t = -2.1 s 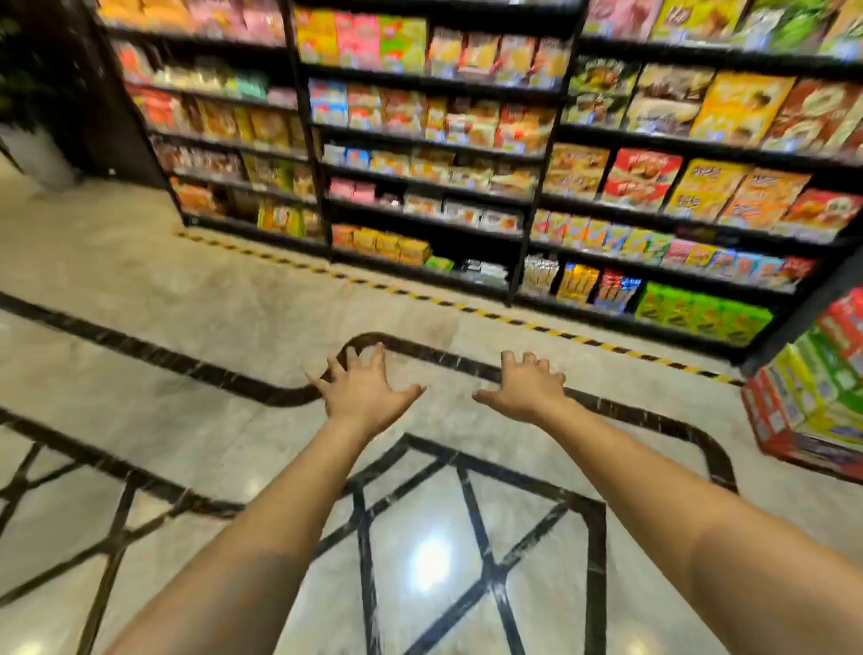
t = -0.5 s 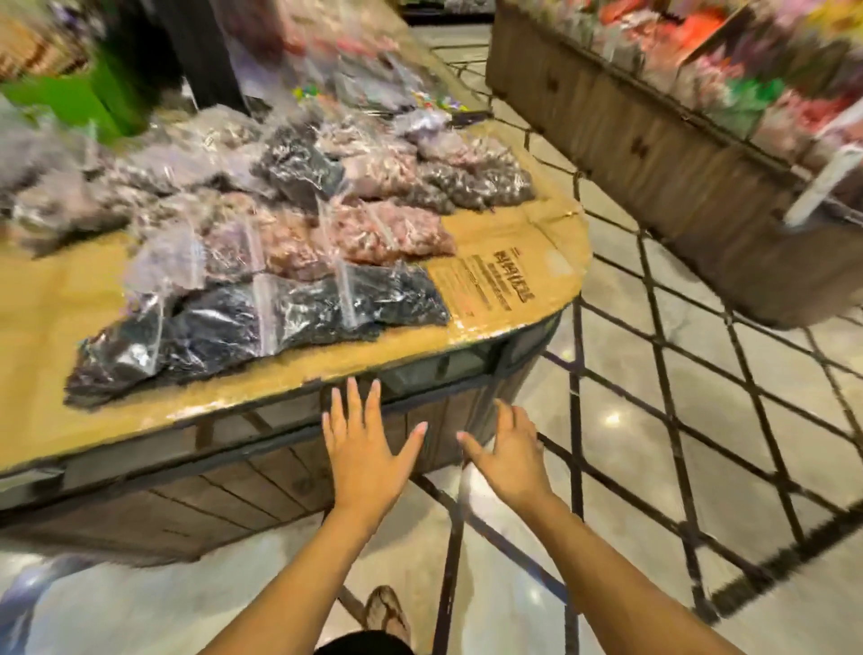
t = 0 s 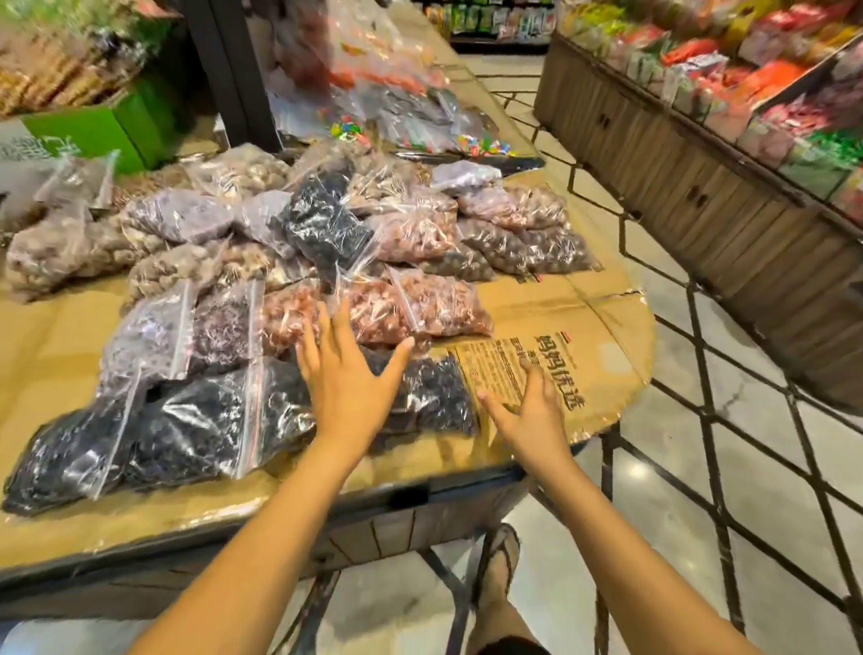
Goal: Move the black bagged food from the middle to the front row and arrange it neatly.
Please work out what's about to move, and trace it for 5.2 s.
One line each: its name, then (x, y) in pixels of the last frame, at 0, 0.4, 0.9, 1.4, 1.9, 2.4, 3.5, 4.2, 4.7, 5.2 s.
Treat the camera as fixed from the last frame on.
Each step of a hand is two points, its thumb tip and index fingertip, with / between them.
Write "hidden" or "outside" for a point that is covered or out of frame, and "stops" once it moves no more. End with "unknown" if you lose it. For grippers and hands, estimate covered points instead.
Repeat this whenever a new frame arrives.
zip bag of black dried fruit: (325, 228) (325, 228) (334, 236) (307, 240) (384, 215) (443, 240) (440, 250) (491, 313) (496, 385) (495, 400)
zip bag of black dried fruit: (328, 185) (328, 185) (328, 185) (328, 185) (328, 185) (332, 198) (315, 192) (326, 267) (337, 313) (391, 378)
left hand: (408, 337)/(340, 296) (381, 235)/(313, 201) (346, 214)/(295, 199) (266, 199)/(259, 224) (336, 221)/(348, 241) (332, 168)/(302, 166) (338, 169)/(286, 167) (289, 219)/(310, 218) (304, 280)/(304, 306) (423, 362)/(377, 358)
right hand: (480, 387)/(522, 357) (478, 252)/(501, 228) (439, 232)/(465, 212) (363, 236)/(381, 212) (373, 177)/(391, 216) (428, 209)/(442, 218) (429, 226)/(438, 223) (484, 283)/(485, 294) (490, 377)/(470, 343) (533, 429)/(486, 346)

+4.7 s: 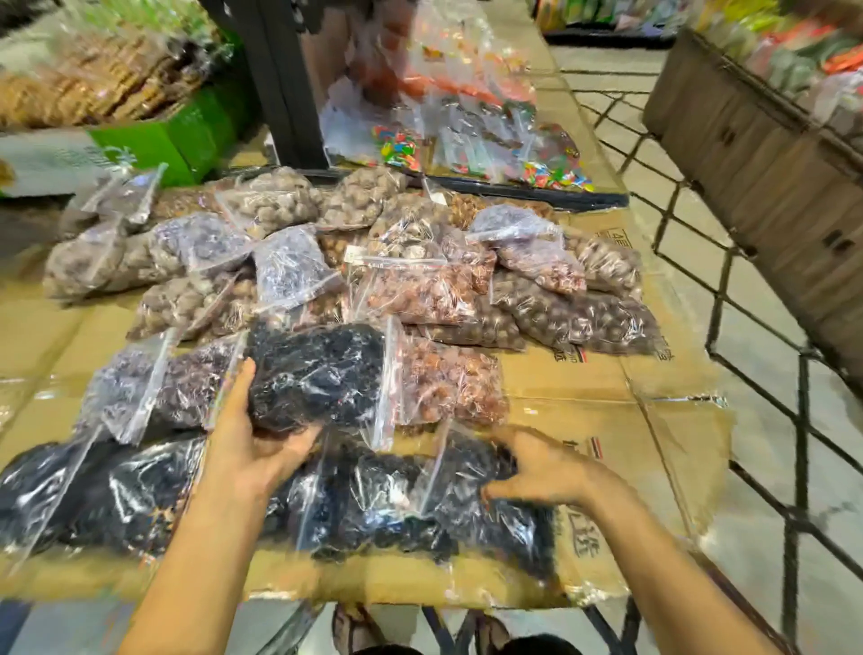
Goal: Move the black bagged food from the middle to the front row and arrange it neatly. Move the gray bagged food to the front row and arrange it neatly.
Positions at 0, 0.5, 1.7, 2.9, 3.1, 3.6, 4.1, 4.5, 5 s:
zip bag of black dried fruit: (488, 497) (480, 520) (496, 519) stops
zip bag of black dried fruit: (321, 378) (345, 485) (77, 527) (5, 478) stops
zip bag of gray dried fruit: (202, 243) (202, 243) (202, 243) (202, 243) (202, 243) (220, 249) (204, 263) (167, 268) (66, 384)
zip bag of gray dried fruit: (290, 267) (290, 267) (290, 267) (290, 267) (290, 267) (294, 258) (298, 261) (260, 275) (195, 319)
left hand: (267, 359)/(275, 376) (365, 505)/(311, 489) outside (58, 304)/(70, 245) (133, 277)/(139, 220) (218, 225)/(201, 210) (176, 228)/(162, 230) (132, 245)/(141, 270) (23, 364)/(33, 368)
right hand: (475, 497)/(467, 436) (514, 580)/(480, 453) (48, 503)/(135, 443) (164, 374)/(242, 342) (194, 312)/(294, 307) (272, 260)/(346, 285) (267, 250)/(332, 279) (238, 258)/(262, 279) (144, 287)/(219, 314)

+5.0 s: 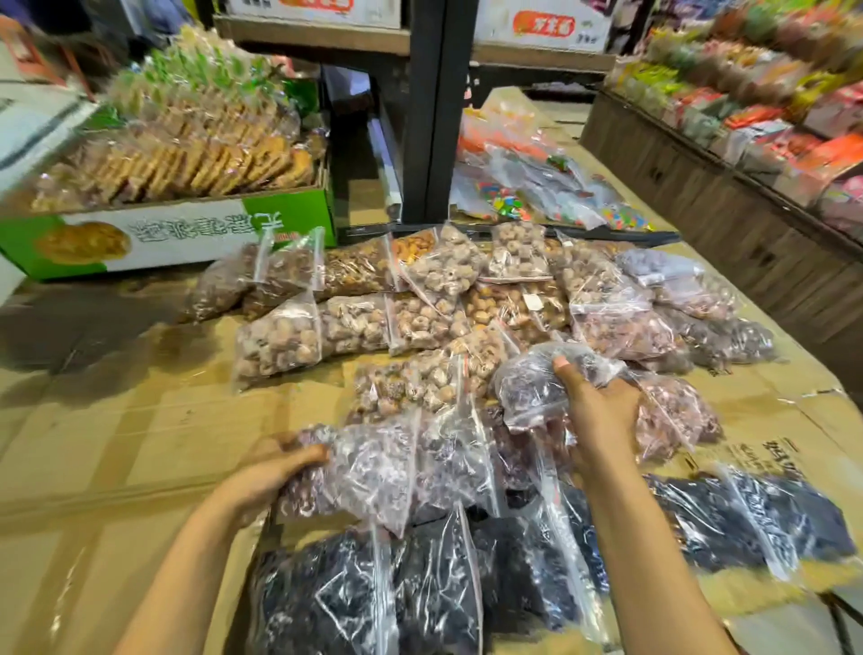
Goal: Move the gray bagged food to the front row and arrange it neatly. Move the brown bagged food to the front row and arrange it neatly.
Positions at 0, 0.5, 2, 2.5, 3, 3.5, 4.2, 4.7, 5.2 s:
zip bag of gray dried fruit: (546, 381) (500, 381) (281, 484) (214, 481) stops
zip bag of round tan dried plums: (442, 266) (442, 266) (442, 266) (442, 266) (442, 266) (446, 267) (435, 311) (295, 539) (76, 648)
zip bag of round tan dried plums: (518, 251) (518, 251) (518, 251) (518, 251) (518, 251) (517, 247) (563, 310) (487, 449) (300, 575)
left hand: (335, 454)/(323, 458) (315, 397)/(305, 377) (313, 441)/(276, 425) (393, 382)/(336, 350) (473, 290)/(403, 297) (451, 273)/(427, 288) (443, 298)/(416, 317) (251, 588)/(231, 574) outside
right hand: (549, 356)/(582, 372) (505, 339)/(526, 349) (426, 441)/(459, 387) (526, 374)/(537, 329) (561, 276)/(573, 241) (535, 261)/(525, 261) (605, 271)/(598, 272) (550, 427)/(531, 451) (293, 546)/(257, 613)

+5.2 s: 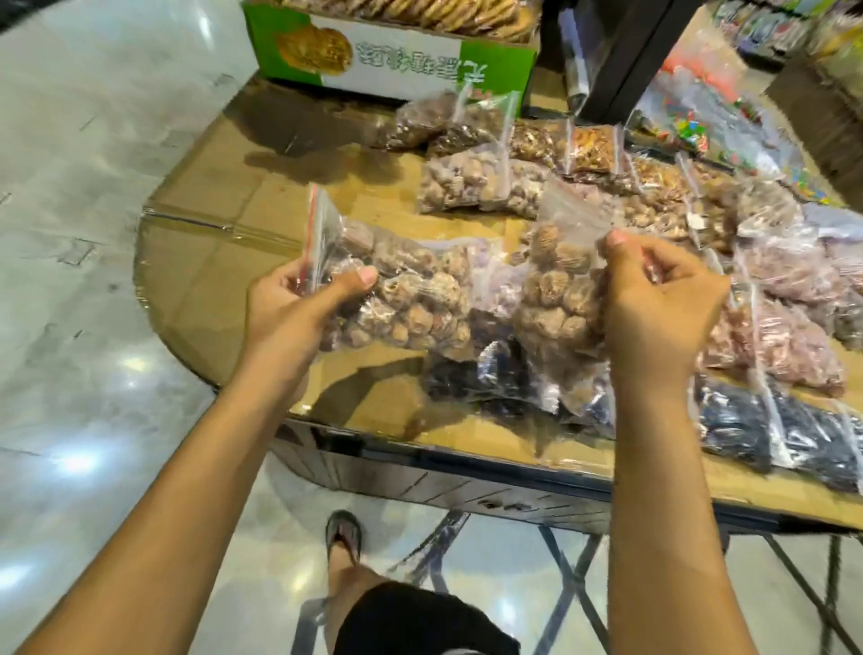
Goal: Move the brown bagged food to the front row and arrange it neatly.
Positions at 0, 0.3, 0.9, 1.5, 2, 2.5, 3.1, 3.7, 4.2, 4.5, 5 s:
zip bag of round tan dried plums: (394, 288) (291, 235) (200, 155) (290, 125) (344, 147) (424, 187) (422, 196) stops
zip bag of round tan dried plums: (566, 286) (432, 221) (228, 170) (282, 154) (241, 137) (300, 159) (333, 122) (417, 122) (499, 220) (480, 228) (480, 228)
left hand: (373, 273)/(356, 259) (248, 200)/(243, 189) (136, 90)/(144, 85) (248, 47)/(276, 53) (316, 84)/(350, 78) (426, 122)/(448, 130) (320, 145)/(351, 137) (405, 79)/(449, 113) (424, 152)/(473, 158) (417, 136)/(467, 129) (227, 194)/(287, 208)
right hand: (612, 236)/(599, 256) (477, 145)/(456, 168) (260, 117)/(251, 124) (321, 121)/(326, 134) (273, 140)/(269, 130) (331, 158)/(337, 167) (348, 112)/(338, 103) (373, 106)/(400, 155) (466, 208)/(493, 255) (398, 177)/(428, 205) (181, 213)/(159, 261)

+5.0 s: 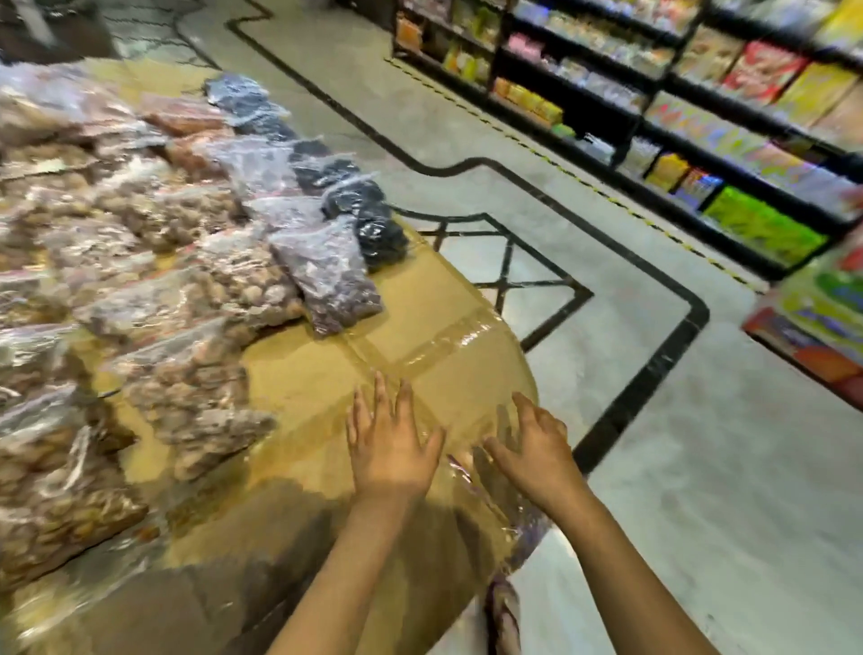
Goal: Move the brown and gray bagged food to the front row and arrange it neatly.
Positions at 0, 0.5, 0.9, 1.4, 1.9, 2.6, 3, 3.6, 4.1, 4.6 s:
left hand: (440, 415)/(398, 370) (652, 392)/(607, 351) (633, 330)/(597, 302) (595, 227)/(565, 211) (535, 162)/(502, 160) (371, 86)/(340, 87) (300, 49)/(271, 59) (169, 31)/(141, 39) (76, 43)/(94, 75) (41, 73)/(99, 120)
right hand: (486, 430)/(518, 390) (680, 402)/(691, 385) (677, 328)/(675, 318) (631, 212)/(629, 210) (557, 146)/(553, 148) (392, 87)/(389, 90) (303, 46)/(293, 50) (174, 33)/(157, 39) (54, 35)/(35, 44) (16, 70)/outside

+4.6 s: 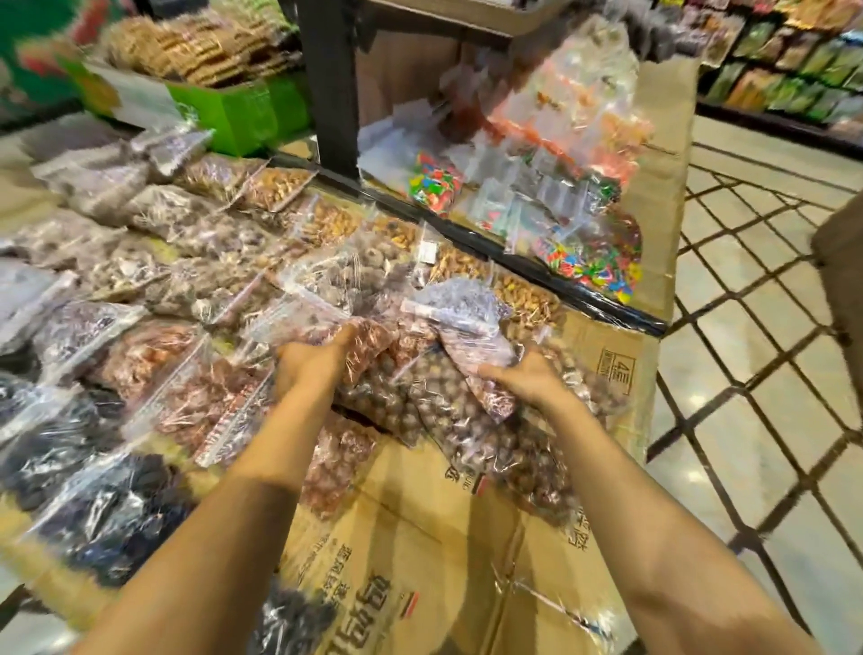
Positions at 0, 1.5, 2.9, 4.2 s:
zip bag of reddish-brown dried fruit: (317, 338) (323, 474) (315, 479) (315, 479)
zip bag of pinkish-brown dried fruit: (479, 365) (404, 514) (414, 525) (414, 525)
zip bag of round tan dried plums: (348, 270) (348, 270) (348, 270) (353, 345)
zip bag of gray dried fruit: (458, 305) (458, 305) (458, 305) (535, 352)
left hand: (352, 318)/(304, 348) (278, 477)/(273, 511) (374, 293)/(330, 344) (380, 355)/(332, 357)
right hand: (467, 370)/(509, 358) (379, 589)/(436, 508) (517, 346)/(509, 284) (515, 375)/(536, 334)

